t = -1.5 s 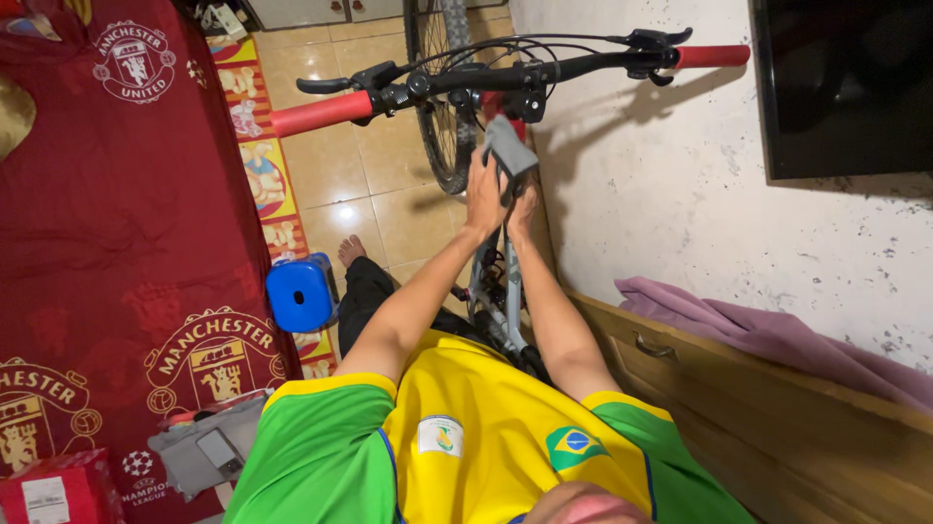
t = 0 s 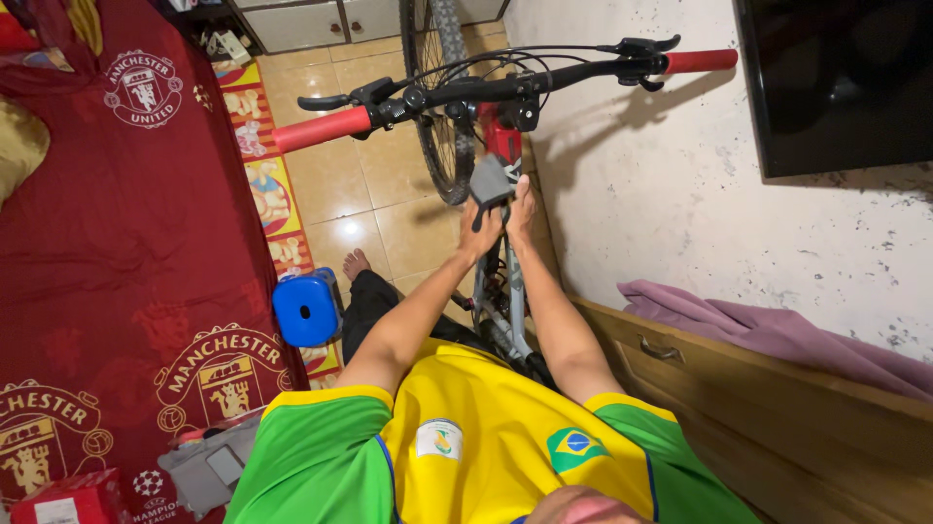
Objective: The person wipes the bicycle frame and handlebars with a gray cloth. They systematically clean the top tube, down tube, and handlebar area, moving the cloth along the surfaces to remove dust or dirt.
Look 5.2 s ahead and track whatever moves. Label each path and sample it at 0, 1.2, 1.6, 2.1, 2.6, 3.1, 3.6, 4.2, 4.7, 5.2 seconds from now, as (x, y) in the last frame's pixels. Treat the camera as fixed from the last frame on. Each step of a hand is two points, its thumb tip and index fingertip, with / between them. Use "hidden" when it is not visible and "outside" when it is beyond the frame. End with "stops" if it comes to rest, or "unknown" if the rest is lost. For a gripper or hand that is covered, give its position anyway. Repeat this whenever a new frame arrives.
gray cleaning cloth: (490, 182) (495, 138) (487, 175) (491, 151) (491, 130) (488, 198) (487, 166) (496, 157) (515, 131) (522, 85)
left hand: (496, 202)/(498, 188) (498, 165)/(501, 145) (491, 195)/(494, 178) (496, 178)/(493, 159) (494, 152)/(495, 134) (489, 212)/(489, 196) (492, 187)/(494, 172) (497, 182)/(491, 159) (489, 179)/(487, 149) (406, 104)/(397, 82)
right hand: (525, 176)/(515, 176) (527, 177)/(516, 179) (525, 176)/(516, 175) (526, 176)/(513, 183) (526, 175)/(513, 185) (526, 172)/(514, 180) (526, 171)/(512, 179) (542, 170)/(535, 163) (526, 146)/(549, 110) (502, 124)/(506, 77)

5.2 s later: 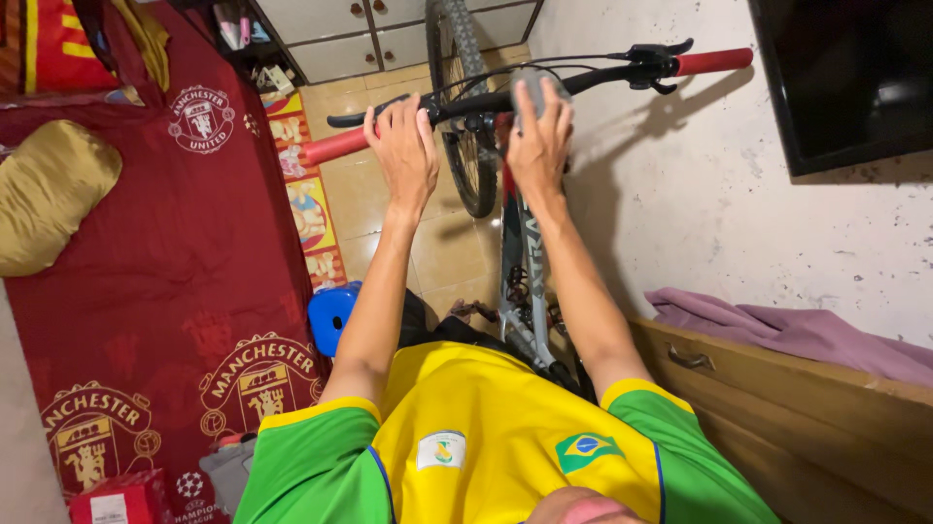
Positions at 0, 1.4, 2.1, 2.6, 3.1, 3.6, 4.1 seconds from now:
gray cleaning cloth: (535, 92) (511, 98) (546, 81) (622, 64) (527, 87) (510, 84) (544, 71)
right hand: (517, 130)/(519, 85) (499, 138)/(500, 93) (547, 111)/(555, 69) (616, 90)/(640, 52) (534, 115)/(532, 74) (508, 116)/(504, 75) (547, 91)/(557, 47)

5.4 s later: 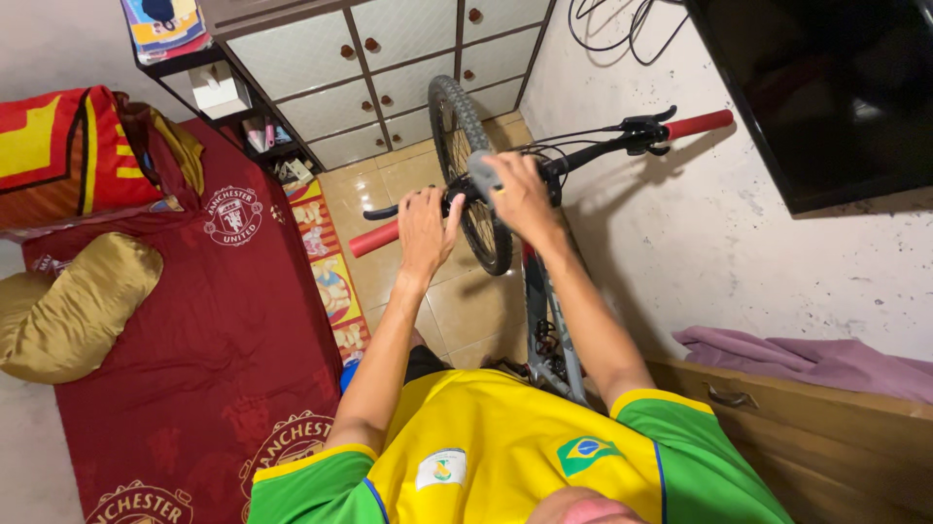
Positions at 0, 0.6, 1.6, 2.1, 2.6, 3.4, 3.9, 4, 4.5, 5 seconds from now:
gray cleaning cloth: (487, 173) (490, 171) (448, 195) (439, 201) (439, 200) (458, 202) (463, 194) (462, 191) (475, 188) (458, 184)
left hand: (460, 199)/(444, 188) (461, 198)/(447, 193) (449, 230)/(442, 190) (434, 244)/(416, 195) (434, 239)/(416, 194) (449, 228)/(431, 183) (449, 225)/(435, 188) (449, 223)/(434, 190) (451, 220)/(439, 192) (445, 223)/(439, 197)
right hand: (494, 190)/(485, 158) (499, 190)/(488, 155) (456, 204)/(449, 170) (444, 206)/(441, 176) (443, 199)/(442, 172) (467, 209)/(460, 178) (474, 199)/(471, 168) (477, 194)/(477, 162) (486, 209)/(477, 173) (468, 204)/(461, 173)

